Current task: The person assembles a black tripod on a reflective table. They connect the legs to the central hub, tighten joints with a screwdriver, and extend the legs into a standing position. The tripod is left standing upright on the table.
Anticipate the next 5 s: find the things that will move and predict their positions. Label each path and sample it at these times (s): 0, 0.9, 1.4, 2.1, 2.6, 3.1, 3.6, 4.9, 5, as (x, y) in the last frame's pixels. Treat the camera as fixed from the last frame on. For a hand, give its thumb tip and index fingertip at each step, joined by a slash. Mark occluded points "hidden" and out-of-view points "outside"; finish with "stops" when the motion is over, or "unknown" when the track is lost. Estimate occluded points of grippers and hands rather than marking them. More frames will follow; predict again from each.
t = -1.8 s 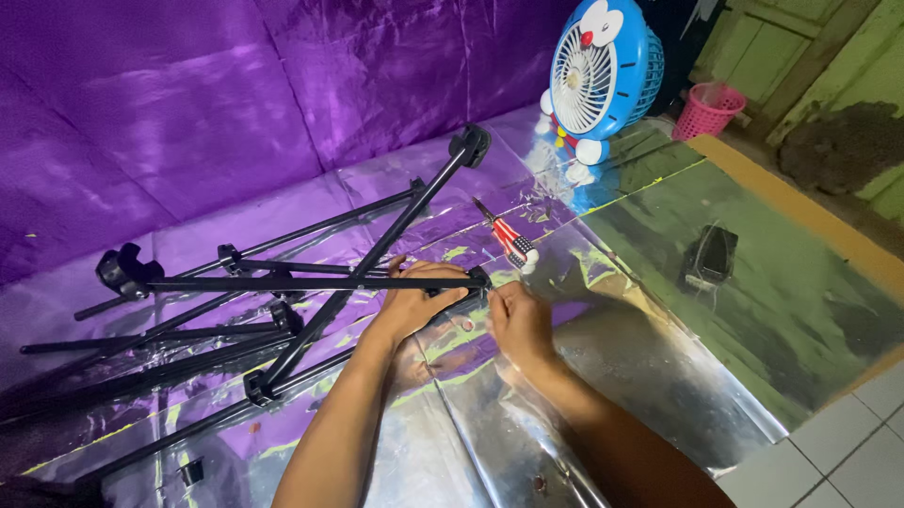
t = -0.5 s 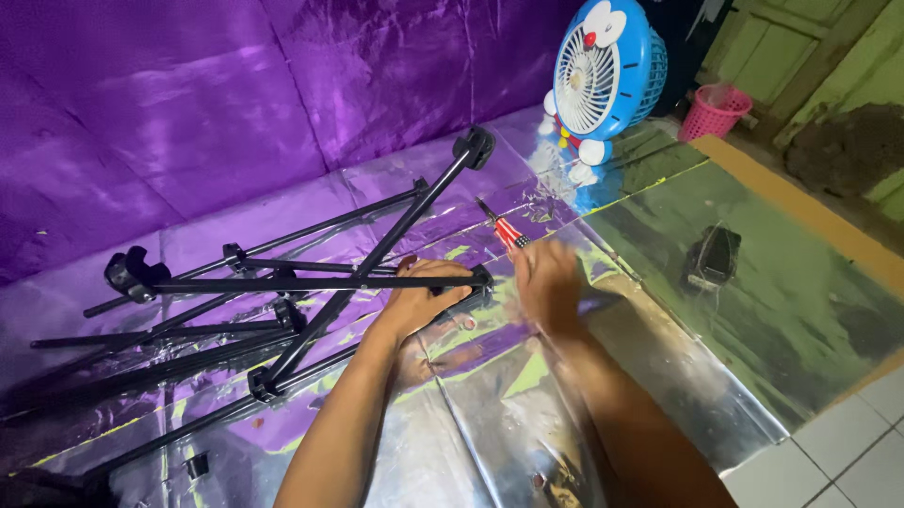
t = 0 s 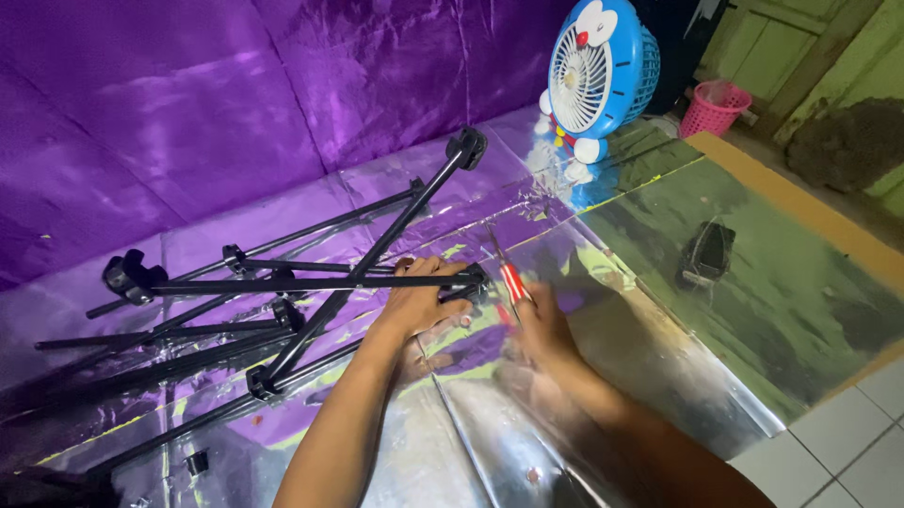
flag-patterned screwdriver: (514, 284) (533, 344) (536, 346) (539, 343) (537, 350) (537, 348) (530, 338) (515, 336) (521, 344)
right hand: (519, 296)/(518, 291) (535, 361)/(530, 344) (533, 368)/(545, 346) (536, 359)/(555, 354) (531, 360)/(549, 356) (547, 344)/(527, 351) (535, 348)/(535, 345) (519, 342)/(518, 352) (527, 336)/(515, 351)

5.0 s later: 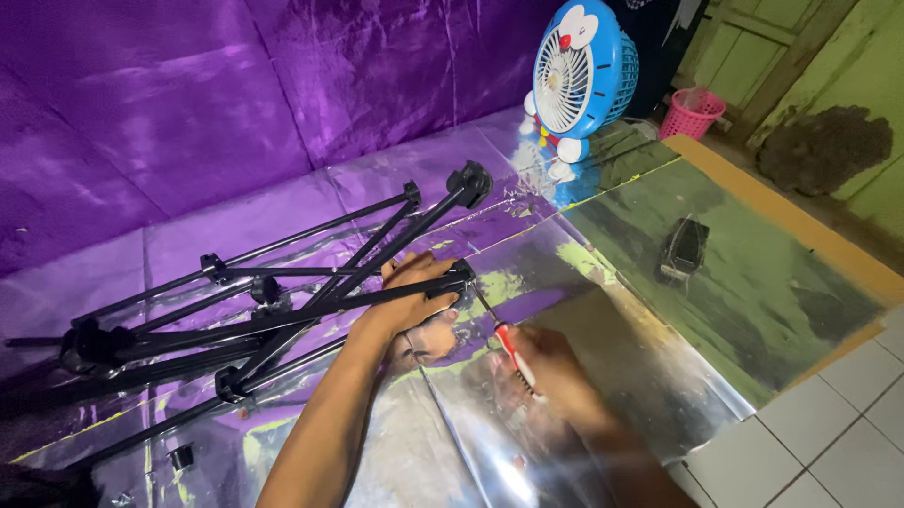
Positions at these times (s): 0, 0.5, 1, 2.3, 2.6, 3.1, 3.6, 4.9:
black folding tripod frame: (270, 310) (272, 309) (275, 318) (257, 326) (268, 312) (269, 310) (250, 326) (272, 310)
flag-patterned screwdriver: (507, 341) (521, 341) (525, 301) (504, 303) stops
left hand: (453, 301)/(453, 264) (458, 304)/(461, 262) (435, 324)/(414, 269) (232, 409)/(195, 380) (256, 385)/(228, 356) (286, 364)/(259, 336) (212, 420)/(199, 389) (292, 368)/(264, 337)
right hand: (512, 334)/(500, 349) (527, 324)/(507, 344) (520, 305)/(532, 302) (390, 282)/(395, 290) (417, 243)/(422, 254) (441, 240)/(437, 234) (226, 427)/(226, 419) (329, 313)/(334, 311)

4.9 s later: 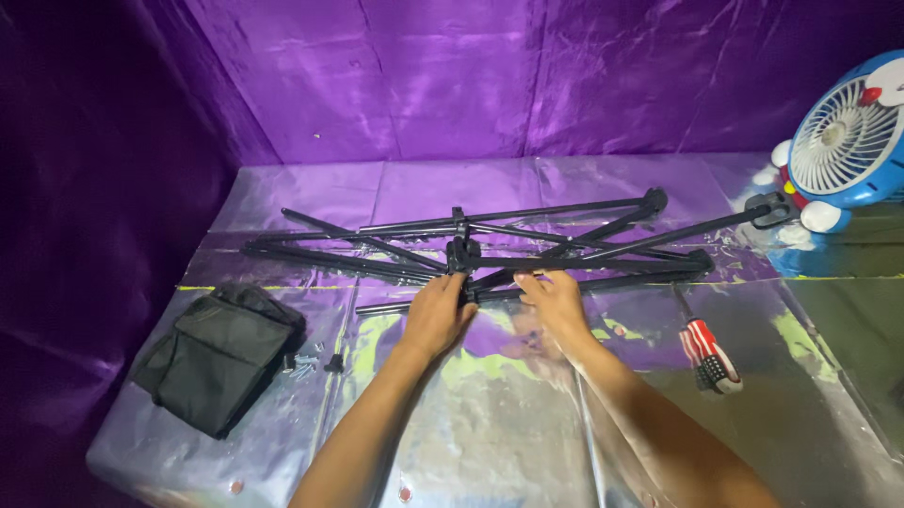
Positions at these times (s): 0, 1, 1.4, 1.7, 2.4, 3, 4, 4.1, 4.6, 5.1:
black folding tripod frame: (477, 254) (486, 231) (487, 237) (491, 237) (492, 239) (493, 240) (498, 246) stops
left hand: (475, 307)/(464, 272) (479, 290)/(484, 265) (482, 296)/(483, 268) (486, 298)/(486, 267) (494, 296)/(493, 262) (500, 297)/(497, 264) (511, 312)/(513, 278) stops
right hand: (521, 276)/(522, 276) (536, 230)/(537, 230) (572, 215)/(571, 216) (547, 234)/(546, 235) (544, 233)/(544, 237) (546, 234)/(549, 240) (548, 250)/(556, 254) (553, 256)/(563, 256) (550, 266)/(546, 270) (527, 309)/(528, 308)

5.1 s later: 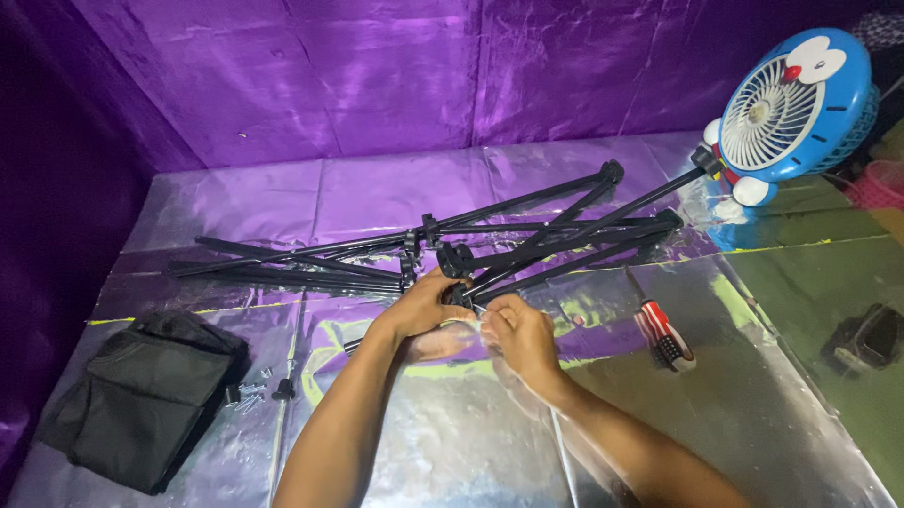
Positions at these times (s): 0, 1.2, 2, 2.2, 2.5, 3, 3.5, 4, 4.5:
left hand: (473, 320)/(471, 286) (474, 321)/(481, 273) (469, 297)/(478, 279) (466, 289)/(473, 281) (470, 289)/(472, 279) (484, 279)/(486, 288) (477, 281)/(482, 282) stops
right hand: (489, 312)/(490, 310) (475, 316)/(479, 317) (473, 313)/(483, 313) (473, 310)/(483, 312) (467, 310)/(478, 312) (470, 307)/(476, 313) (475, 298)/(483, 308) (483, 313)/(485, 316) (482, 308)/(489, 321)

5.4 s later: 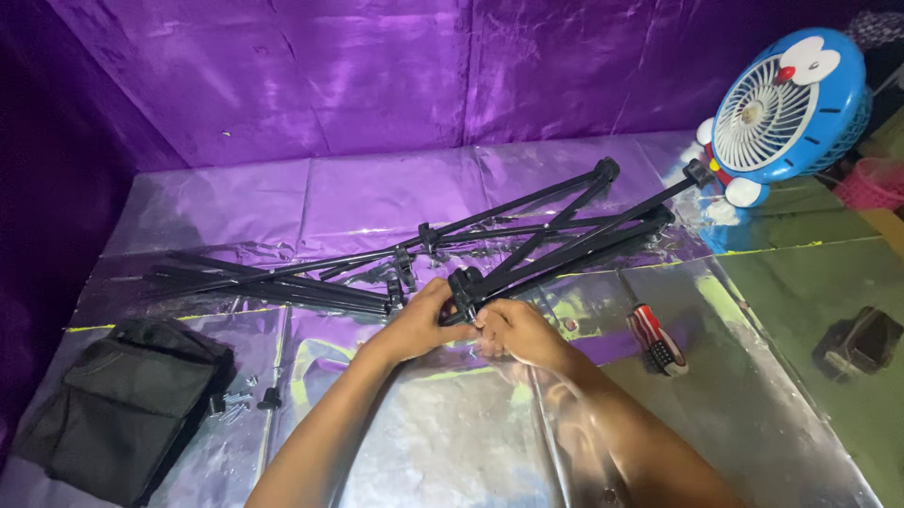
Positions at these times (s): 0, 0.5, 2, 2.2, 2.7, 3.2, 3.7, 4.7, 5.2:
flag-patterned screwdriver: (650, 325) (650, 325) (650, 325) (650, 325) (639, 323) (629, 321) (537, 349) (529, 367) (525, 366)
left hand: (474, 337)/(466, 302) (476, 320)/(459, 283) (474, 315)/(466, 288) (477, 304)/(460, 282) (482, 307)/(471, 281) (483, 307)/(472, 289) (479, 305)/(477, 280) (478, 309)/(475, 282) (475, 312)/(478, 285)
right hand: (481, 313)/(483, 328) (484, 296)/(481, 278) (483, 291)/(483, 279) (498, 288)/(493, 272) (636, 317)/(661, 297) (618, 293)/(612, 294) (525, 359)/(527, 329) (519, 373)/(521, 352) (514, 371)/(518, 350)

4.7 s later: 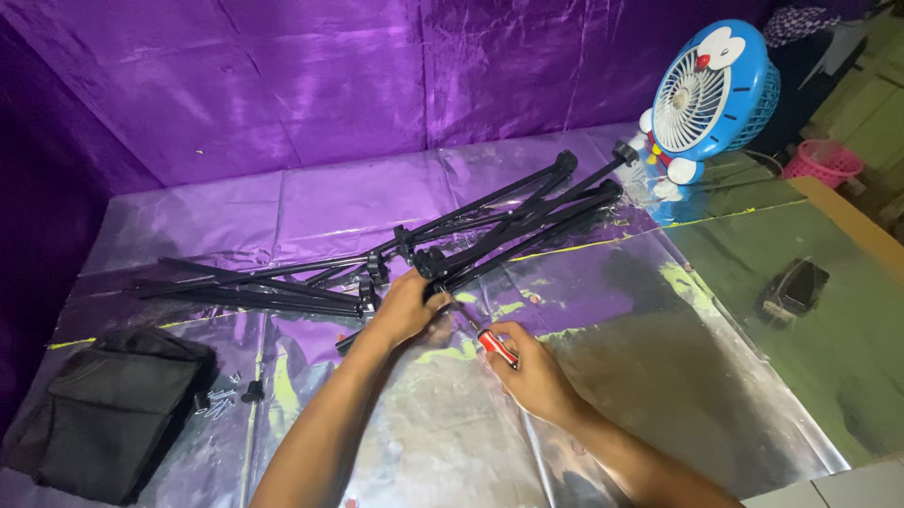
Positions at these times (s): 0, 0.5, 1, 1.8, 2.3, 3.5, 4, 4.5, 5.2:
flag-patterned screwdriver: (493, 344) (489, 343) (487, 344) (494, 339) (491, 338) (486, 347) (497, 333) (491, 325) (481, 327)
right hand: (487, 353)/(489, 335) (482, 352)/(486, 333) (483, 353)/(486, 332) (491, 351)/(505, 344) (484, 349)/(506, 343) (491, 329)/(482, 348) (499, 332)/(505, 335) (492, 342)/(503, 327) (482, 337)/(490, 328)

